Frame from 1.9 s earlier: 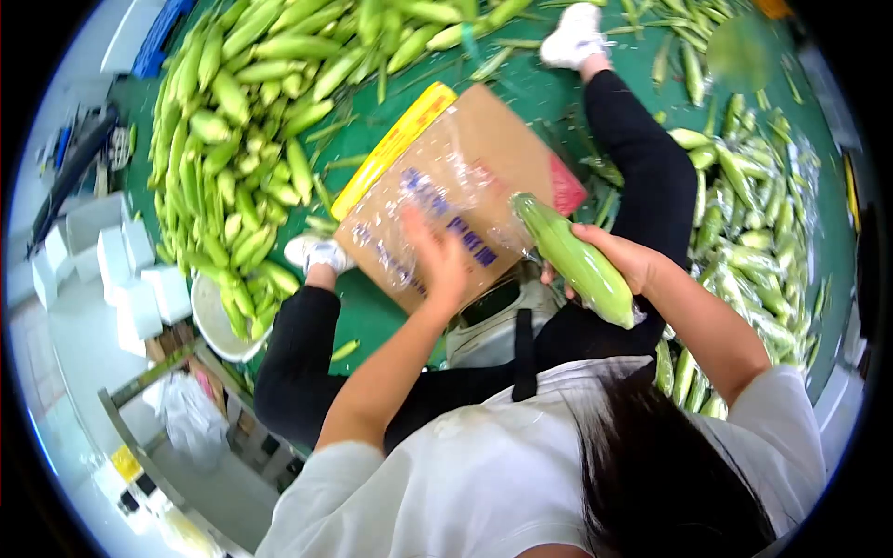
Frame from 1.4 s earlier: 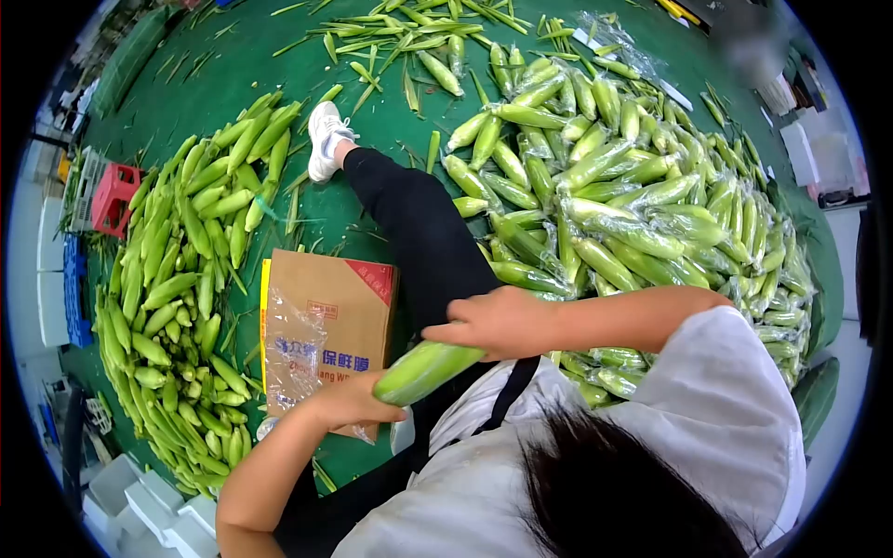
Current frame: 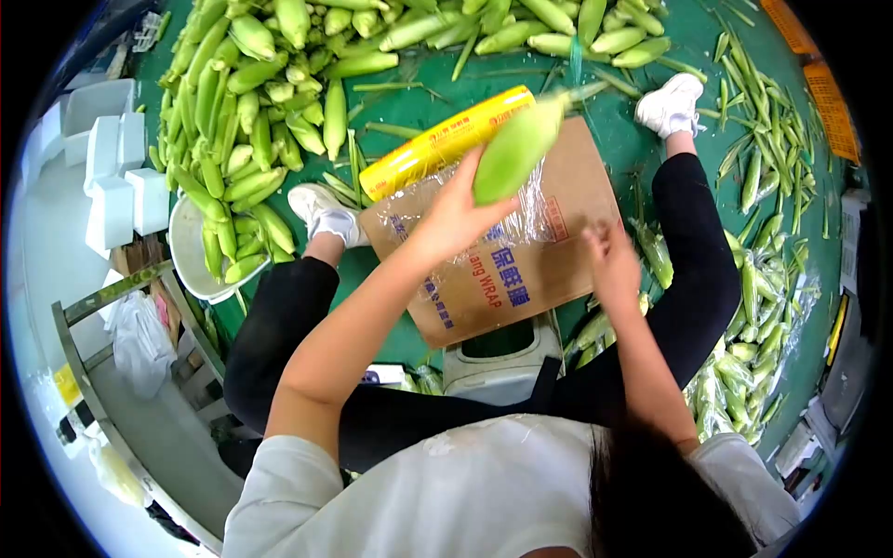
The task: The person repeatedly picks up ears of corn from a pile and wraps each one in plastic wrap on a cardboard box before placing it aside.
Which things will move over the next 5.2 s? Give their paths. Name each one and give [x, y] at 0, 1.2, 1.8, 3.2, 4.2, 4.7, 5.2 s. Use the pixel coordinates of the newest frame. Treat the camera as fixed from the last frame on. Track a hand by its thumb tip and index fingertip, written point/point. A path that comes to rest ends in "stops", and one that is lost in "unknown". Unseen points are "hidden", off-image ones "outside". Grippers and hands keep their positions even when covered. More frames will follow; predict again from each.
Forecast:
green ear of corn: [518, 149] [479, 231] [469, 243] [733, 310] hidden hidden hidden
green ear of corn: hidden hidden hidden hidden [601, 110] [476, 211] [445, 194]
left hand: [521, 200]/[499, 149] [407, 285]/[405, 281] [465, 175]/[465, 171] [707, 201]/[711, 191] [570, 199]/[595, 157] [443, 241]/[449, 199] [431, 267]/[419, 251]
right hand: [582, 232]/[600, 214] [483, 252]/[465, 217] [477, 189]/[483, 153] [717, 331]/[737, 306] [637, 114]/[618, 114] [575, 226]/[576, 228] [478, 215]/[468, 176]

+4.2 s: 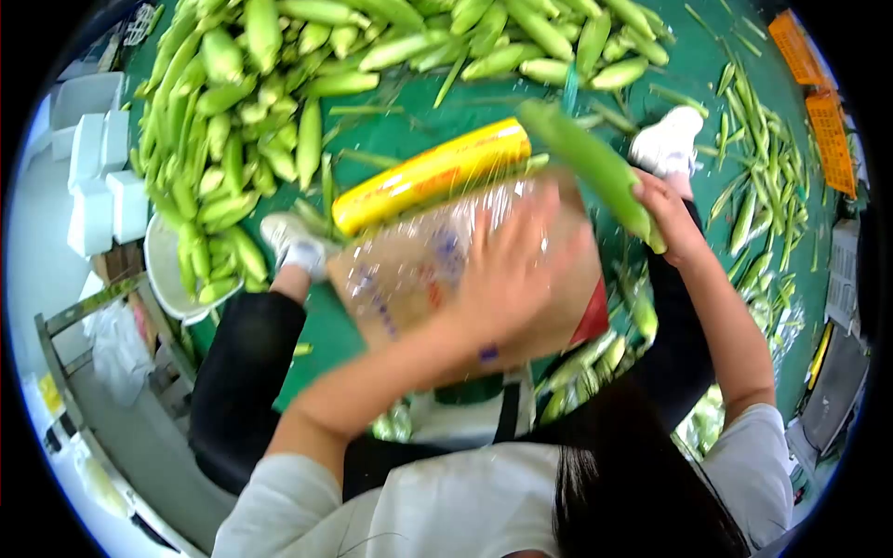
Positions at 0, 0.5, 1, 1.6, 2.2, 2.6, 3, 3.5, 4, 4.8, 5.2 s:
green ear of corn: [594, 167] [446, 273] [413, 254] [447, 332] [445, 286] [510, 480] [695, 422] [709, 377] hidden hidden hidden
green ear of corn: [551, 71] [551, 71] [551, 71] [551, 71] [551, 71] [551, 71] [551, 71] [551, 71] [552, 101] [433, 272] [451, 305]
left hand: [546, 280]/[580, 242] [410, 301]/[416, 261] [397, 325]/[384, 309] [428, 310]/[429, 304] [473, 226]/[491, 205] [496, 302]/[519, 274] [635, 451]/[649, 399] [687, 295]/[699, 278] [559, 98]/[544, 100] [419, 317]/[414, 281] [388, 352]/[386, 345]
right hand: [635, 178]/[613, 170] [551, 289]/[553, 289] [447, 278]/[438, 236] [472, 334]/[457, 306] [424, 313]/[411, 277] [492, 497]/[476, 472] [730, 416]/[708, 387] [752, 348]/[746, 354] [731, 236]/[733, 214] [436, 294]/[439, 272] [458, 334]/[430, 305]

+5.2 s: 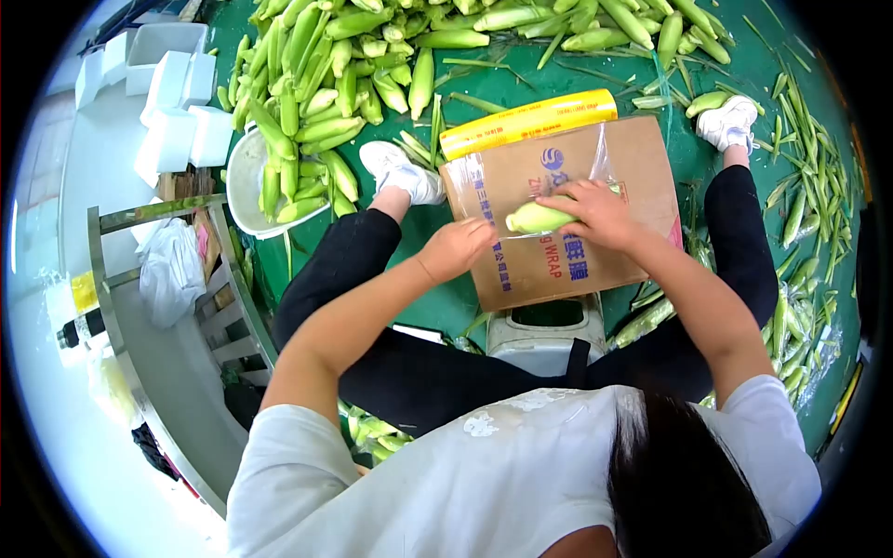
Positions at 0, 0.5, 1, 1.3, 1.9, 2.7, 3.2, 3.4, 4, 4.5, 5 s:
green ear of corn: [555, 212] [545, 181] [565, 324] [768, 350] hidden hidden hidden hidden hidden hidden hidden
green ear of corn: [707, 102] [707, 102] [707, 102] [707, 102] [716, 101] [553, 196] [563, 189] [543, 191] [553, 245] [556, 175] [580, 350]
left hand: [493, 246]/[493, 238] [510, 112]/[496, 91] [587, 200]/[614, 187] [603, 239]/[624, 205] [640, 253]/[642, 219] [629, 251]/[615, 238] [567, 209]/[564, 170] [537, 227]/[530, 193] [511, 229]/[510, 226] [576, 106]/[576, 96] [603, 202]/[625, 188]
right hand: [562, 233]/[542, 200] [524, 175]/[520, 149] [561, 344]/[544, 326] [776, 343]/[766, 326] [689, 88]/[692, 105] [613, 201]/[596, 169] [633, 203]/[631, 201] [553, 200]/[555, 176] [576, 252]/[564, 226] [539, 193]/[533, 163] [552, 368]/[541, 351]

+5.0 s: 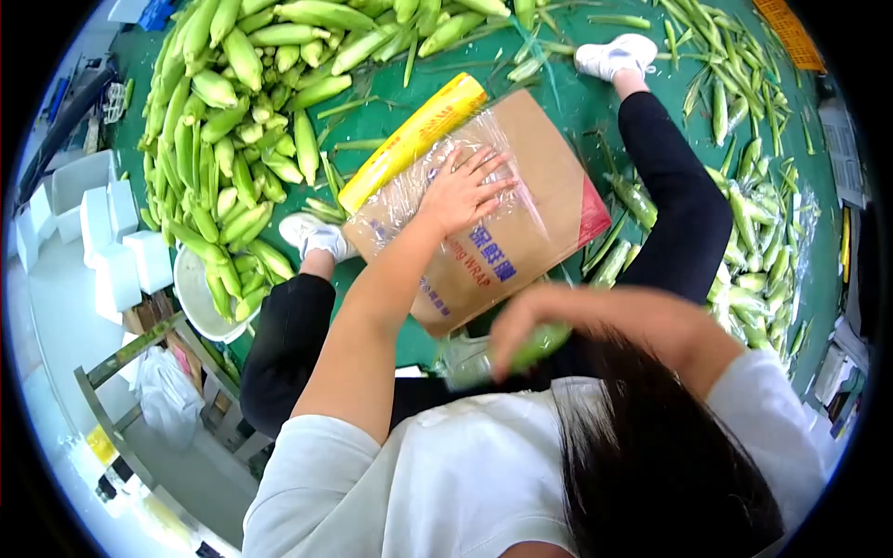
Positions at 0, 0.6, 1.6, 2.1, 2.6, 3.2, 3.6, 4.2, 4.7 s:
green ear of corn: [527, 349] [743, 283] hidden hidden hidden hidden hidden hidden hidden
green ear of corn: hidden hidden [243, 249] [254, 265] [257, 259] [457, 243] [406, 185] [371, 180] [360, 197]
brown cardboard box: [477, 213] [477, 213] [436, 188] [423, 192] stops
gray plastic stool: [472, 356] [472, 356] [471, 319] [476, 321] [487, 320] stops
left hand: [499, 200]/[516, 176] [572, 290]/[584, 260] [413, 127]/[392, 120] [262, 256]/[260, 264] [258, 256]/[271, 246] [499, 282]/[465, 231] [410, 181]/[424, 170] [386, 191]/[374, 163] [393, 249]/[377, 231]
right hand: [505, 376]/[495, 360] [744, 291]/[758, 271] [479, 197]/[464, 198] [483, 233]/[471, 237] [418, 236]/[415, 239] [498, 206]/[485, 209] [654, 65]/[640, 73] [500, 151]/[495, 160] [389, 191]/[364, 172]

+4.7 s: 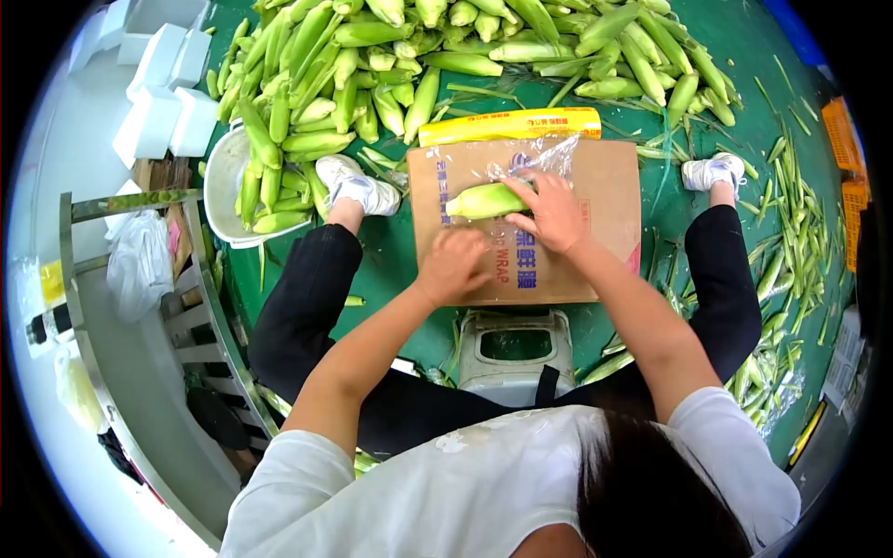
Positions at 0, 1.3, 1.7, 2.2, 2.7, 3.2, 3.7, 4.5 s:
green ear of corn: [495, 199] [503, 250] [492, 363] hidden hidden hidden hidden hidden
green ear of corn: hidden hidden hidden [305, 199] [305, 199] [305, 199] [309, 178] [547, 233]
left hand: [483, 259]/[481, 235] [558, 212]/[581, 203] [560, 260]/[583, 246] [575, 259]/[580, 237] [578, 271]/[590, 246] [579, 273]/[586, 249] [317, 207]/[318, 213] [513, 244]/[540, 211]
right hand: [516, 208]/[508, 177] [516, 275]/[501, 241] [512, 400]/[499, 373] [664, 419]/[666, 404] [604, 237]/[610, 235] [619, 262]/[619, 264] [621, 295]/[619, 299] [623, 251]/[625, 249]

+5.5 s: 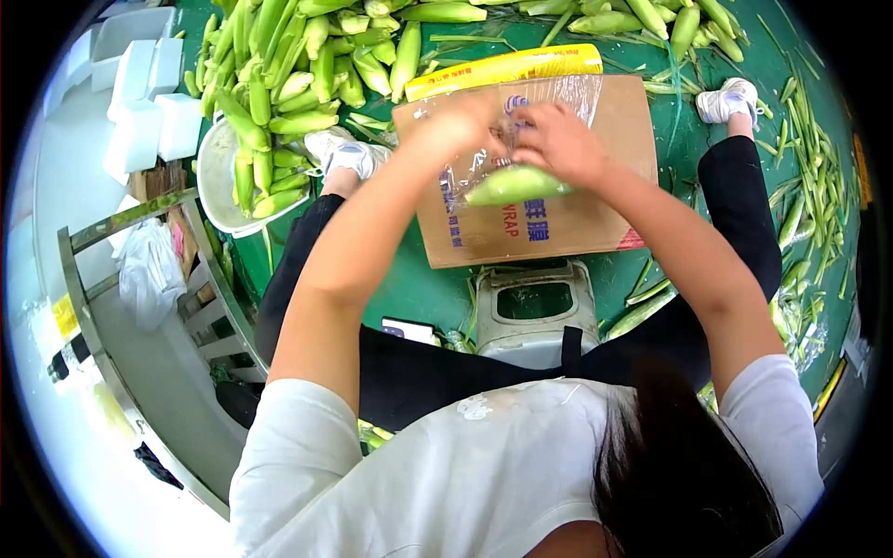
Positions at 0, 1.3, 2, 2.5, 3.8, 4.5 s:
green ear of corn: hidden [274, 143] [301, 103] [539, 134] [528, 153] [549, 395]
left hand: [492, 143]/[482, 108] [444, 135]/[452, 131] [358, 110]/[342, 110] [483, 154]/[507, 118] [548, 96]/[561, 76] [563, 180]/[588, 156]
right hand: [522, 159]/[522, 140] [739, 220]/[748, 203] [610, 162]/[615, 166] [583, 138]/[588, 119] [519, 183]/[493, 144] [546, 404]/[530, 376]

